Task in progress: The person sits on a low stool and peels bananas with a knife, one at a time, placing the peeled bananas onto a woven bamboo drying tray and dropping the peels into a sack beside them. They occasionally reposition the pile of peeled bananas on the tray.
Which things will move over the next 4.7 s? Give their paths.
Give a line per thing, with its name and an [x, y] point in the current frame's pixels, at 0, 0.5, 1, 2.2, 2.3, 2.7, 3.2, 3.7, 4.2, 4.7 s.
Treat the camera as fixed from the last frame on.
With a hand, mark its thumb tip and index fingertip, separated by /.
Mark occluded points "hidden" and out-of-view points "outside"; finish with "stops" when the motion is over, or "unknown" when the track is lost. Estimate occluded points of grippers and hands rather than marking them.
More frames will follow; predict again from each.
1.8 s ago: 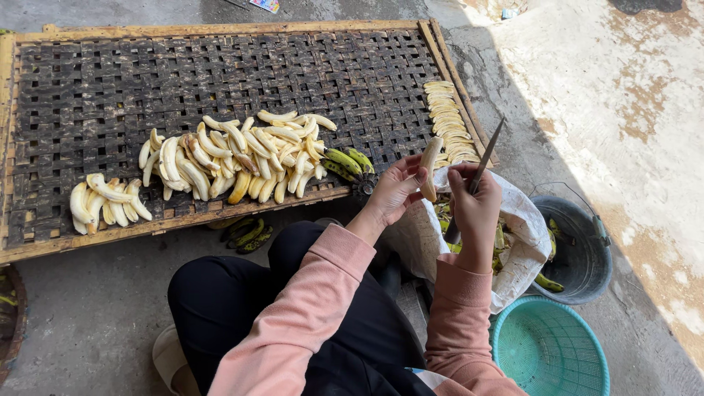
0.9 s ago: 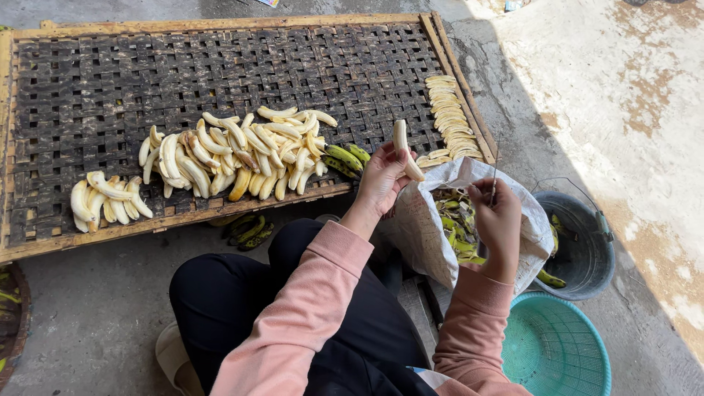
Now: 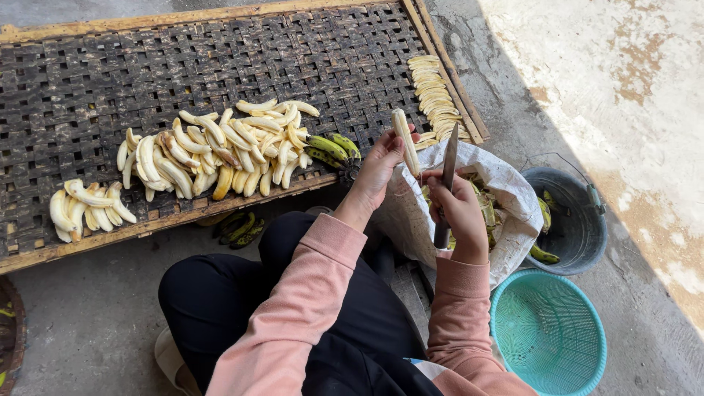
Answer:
kitchen knife: [448, 178] [437, 194] [479, 180] [471, 213] [429, 203] [381, 194] [373, 191] [335, 163] [298, 136] [402, 144]
peeled banana: [406, 142] [373, 129] [400, 130] [363, 152] [365, 152] [360, 153] [358, 159] [338, 164] [254, 173] hidden
left hand: [403, 138]/[413, 128] [381, 129]/[381, 118] [400, 135]/[379, 110] [346, 126]/[358, 120] [346, 126]/[362, 118] [343, 127]/[360, 122] [340, 132]/[356, 128] [328, 145]/[339, 138] [269, 146]/[273, 143] [76, 180]/[15, 173]
right hand: [428, 183]/[424, 179] [427, 207]/[419, 196] [475, 192]/[478, 186] [469, 193]/[482, 163] [431, 201]/[439, 166] [386, 206]/[382, 174] [377, 194]/[374, 164] [343, 181]/[343, 147] [301, 146]/[300, 103] [388, 146]/[400, 140]

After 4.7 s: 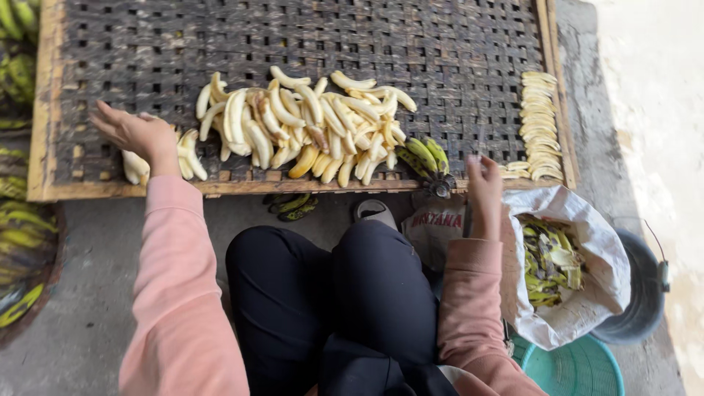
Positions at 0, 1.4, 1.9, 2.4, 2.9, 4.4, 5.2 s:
kitchen knife: [479, 160] [496, 159] [526, 179] [557, 210] [563, 261] [571, 231] [497, 239]
small banana: [436, 154] [458, 133] [496, 161] [529, 188] [478, 154] [511, 217] [471, 172]
left hand: [141, 109]/[84, 86] [474, 134]/[463, 113] [507, 167]/[530, 153] [531, 192]/[549, 177] [494, 155]/[483, 133] [520, 209]/[509, 192] [473, 138]/[483, 131]
right hand: [464, 158]/[476, 153] [481, 162]/[524, 134] [524, 194]/[558, 172] [585, 214]/[549, 203] [563, 256]/[575, 249] [549, 219]/[539, 219] [506, 241]/[515, 209]

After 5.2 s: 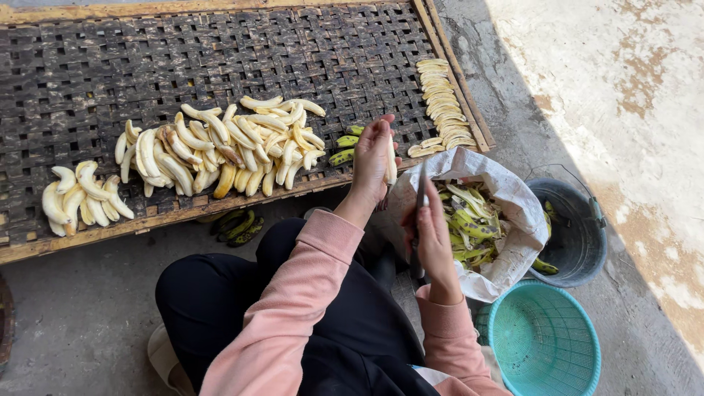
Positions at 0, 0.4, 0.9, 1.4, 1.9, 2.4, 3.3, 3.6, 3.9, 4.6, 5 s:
kitchen knife: [420, 209] [380, 184] [374, 189] [356, 150] [339, 114] [358, 144] [382, 139] [393, 137] [406, 192] [425, 142] [446, 148]
small banana: [391, 157] [362, 150] [363, 155] [351, 165] [227, 170] [172, 172] [60, 175] stops
green banana: [356, 130] [356, 130] [356, 130] [356, 130] [356, 130] [356, 130] [378, 133] [367, 126] [368, 133] [407, 151] [419, 158]
left hand: [381, 126]/[390, 118] [344, 122]/[361, 112] [344, 128]/[359, 122] [335, 137]/[353, 130] [230, 147]/[229, 143] [65, 149]/outside [357, 98]/[355, 90] [387, 126]/[360, 107] [390, 130]/[377, 110] [420, 153]/[421, 138] [426, 162]/[431, 147]
right hand: [427, 208]/[429, 178] [389, 201]/[385, 172] [379, 189]/[376, 161] [356, 171]/[352, 144] [340, 124]/[355, 88] [361, 164]/[368, 145] [381, 131]/[389, 124] [373, 136]/[375, 132] [407, 149]/[418, 126] [421, 157]/[441, 139] [448, 153]/[444, 153]

